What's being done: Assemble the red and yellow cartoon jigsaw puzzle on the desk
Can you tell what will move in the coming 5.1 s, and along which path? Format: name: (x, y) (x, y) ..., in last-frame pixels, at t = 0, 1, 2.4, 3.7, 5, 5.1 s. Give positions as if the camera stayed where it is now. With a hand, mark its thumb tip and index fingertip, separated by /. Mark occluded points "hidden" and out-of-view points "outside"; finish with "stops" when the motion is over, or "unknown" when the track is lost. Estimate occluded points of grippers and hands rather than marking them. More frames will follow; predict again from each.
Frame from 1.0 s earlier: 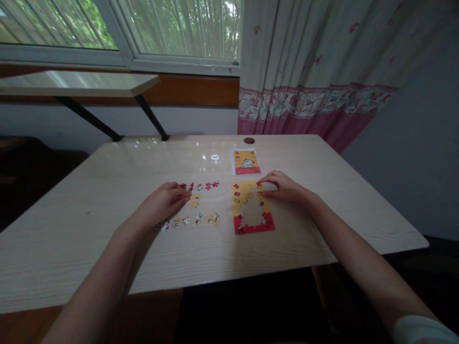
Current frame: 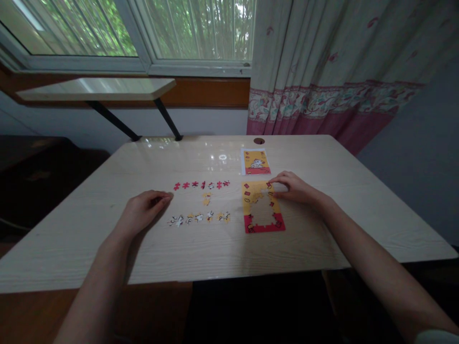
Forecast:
yellow puzzle piece: (208, 196) (210, 195) (222, 196) (261, 187) stops
left hand: (171, 200)/(169, 198) (207, 196)/(214, 195) (217, 196)/(216, 198) (261, 190)/(252, 186) (263, 188)/(260, 185) (263, 190)/(261, 185)
right hand: (274, 194)/(268, 184) (273, 194)/(268, 183) (273, 197)/(268, 184) (268, 189)/(266, 188) (260, 193)/(263, 187) (261, 194)/(264, 187)

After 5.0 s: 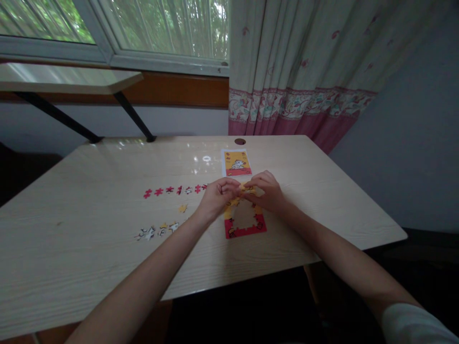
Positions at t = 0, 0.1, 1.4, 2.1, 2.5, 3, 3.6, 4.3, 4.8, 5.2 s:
yellow puzzle piece: (242, 188) (242, 189) (241, 187) (204, 204) stops
left hand: (243, 190)/(240, 187) (243, 192)/(241, 187) (237, 192)/(236, 185) (189, 201)/(183, 203) (174, 211)/(171, 213) (174, 212)/(175, 214) (181, 212)/(180, 213) (181, 216)/(181, 214) (167, 201)/(170, 199) (137, 198)/(135, 199)
right hand: (241, 196)/(244, 189) (241, 196)/(245, 189) (247, 191)/(247, 190) (254, 183)/(254, 183) (255, 181)/(255, 181) (254, 182)/(254, 183) (254, 183)/(254, 183) (254, 183)/(254, 184) (255, 182)/(255, 183) (254, 188)/(250, 181)

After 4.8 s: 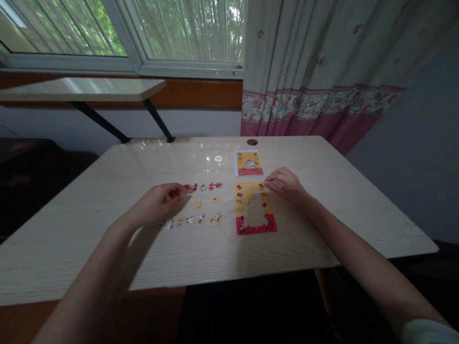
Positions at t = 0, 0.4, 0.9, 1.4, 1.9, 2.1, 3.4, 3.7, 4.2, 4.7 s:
left hand: (185, 196)/(187, 195) (159, 192)/(157, 193) (157, 195)/(157, 194) (164, 194)/(165, 191) (167, 196)/(168, 193) stops
right hand: (266, 182)/(266, 183) (265, 187)/(262, 181) (265, 190)/(261, 184) (264, 190)/(261, 184) (264, 190)/(261, 184) (264, 190)/(261, 184) (264, 189)/(261, 183) (263, 182)/(257, 174) (266, 181)/(261, 177) (266, 182)/(260, 177)

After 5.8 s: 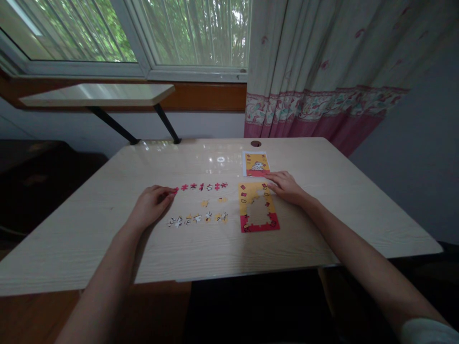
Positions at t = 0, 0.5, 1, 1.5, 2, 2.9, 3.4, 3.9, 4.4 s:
left hand: (174, 196)/(175, 192) (174, 196)/(176, 193) (173, 195)/(175, 192) (176, 191)/(177, 187) (182, 192)/(183, 189) (175, 193)/(175, 190) (174, 194)/(175, 191) (174, 215)/(174, 212) (176, 224)/(182, 217)

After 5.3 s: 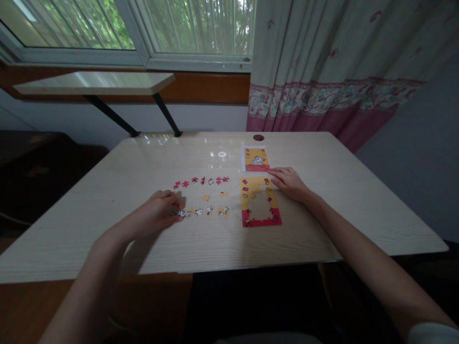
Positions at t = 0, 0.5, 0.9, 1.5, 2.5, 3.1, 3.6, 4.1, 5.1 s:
white cartoon puzzle piece: (181, 213) (181, 215) (180, 213) (261, 183) (260, 184) (261, 189) (261, 189) (261, 190) (251, 200)
yellow and white puzzle piece: (190, 212) (192, 208) (196, 196) stops
left hand: (181, 216)/(181, 214) (179, 217)/(177, 217) (179, 213)/(175, 216) (262, 188)/(258, 190) (250, 190)/(252, 191) (195, 190)/(198, 189) (195, 198)/(199, 195) (196, 201)/(196, 199) (252, 202)/(250, 196)
right hand: (272, 178)/(267, 172) (272, 178)/(267, 172) (272, 178)/(267, 172) (264, 185)/(262, 182) (263, 189)/(263, 184) (263, 193)/(262, 187) (263, 193)/(262, 187) (263, 193)/(261, 188) (256, 206)/(254, 199)

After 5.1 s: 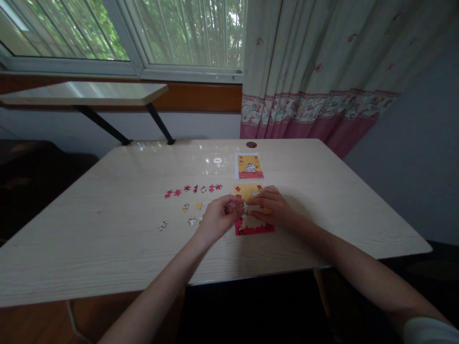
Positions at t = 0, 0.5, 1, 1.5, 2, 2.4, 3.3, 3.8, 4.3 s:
white cartoon puzzle piece: (245, 207) (228, 204) (174, 220) (176, 220) (175, 215) (174, 213) (174, 223) stops
left hand: (245, 210)/(244, 204) (228, 206)/(226, 203) (173, 223)/(171, 222) (175, 221)/(173, 218) (176, 221)/(175, 218) (175, 220)/(175, 218) (172, 181)/(172, 182) (227, 202)/(228, 204) (234, 217)/(237, 210)
right hand: (250, 213)/(247, 207) (252, 210)/(250, 206) (265, 191)/(265, 191) (264, 187)/(260, 177) (263, 187)/(259, 177) (263, 188)/(259, 178) (261, 187)/(259, 178) (257, 189)/(260, 178) (258, 190)/(261, 178)

